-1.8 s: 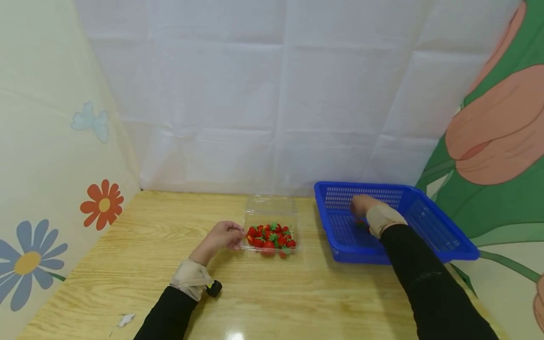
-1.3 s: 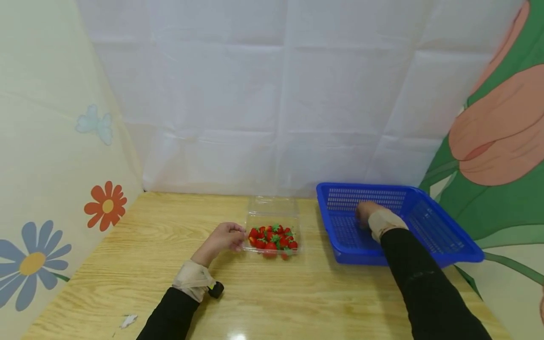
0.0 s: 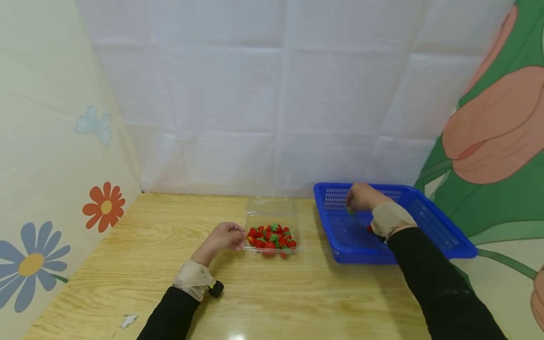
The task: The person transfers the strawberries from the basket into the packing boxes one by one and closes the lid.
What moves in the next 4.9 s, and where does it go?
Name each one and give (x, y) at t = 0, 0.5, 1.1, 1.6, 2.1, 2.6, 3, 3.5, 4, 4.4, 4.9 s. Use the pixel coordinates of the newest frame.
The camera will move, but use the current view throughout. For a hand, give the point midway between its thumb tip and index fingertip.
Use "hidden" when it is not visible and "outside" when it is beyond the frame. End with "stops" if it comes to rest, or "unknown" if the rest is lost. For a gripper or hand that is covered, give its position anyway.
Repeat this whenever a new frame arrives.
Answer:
red strawberry with green leaves: (350, 209) (320, 197) (277, 210) (263, 229) stops
right hand: (361, 209) (329, 199) (285, 214) (274, 230) (273, 233) (273, 233) (275, 226) (293, 209) (336, 194) (366, 198) unknown

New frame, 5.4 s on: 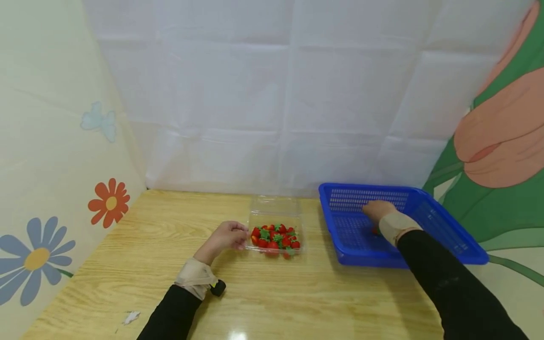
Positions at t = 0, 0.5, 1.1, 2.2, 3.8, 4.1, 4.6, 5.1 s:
red strawberry with green leaves: (375, 230) hidden hidden (371, 232) hidden (315, 204) (292, 214) (284, 226)

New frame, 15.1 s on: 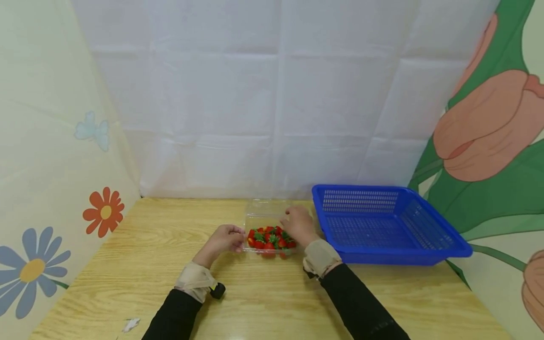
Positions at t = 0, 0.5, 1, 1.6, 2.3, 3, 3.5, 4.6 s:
right hand: (293, 217) (299, 214) (297, 213) (302, 207) (305, 210) (308, 205) (309, 201) (314, 213)

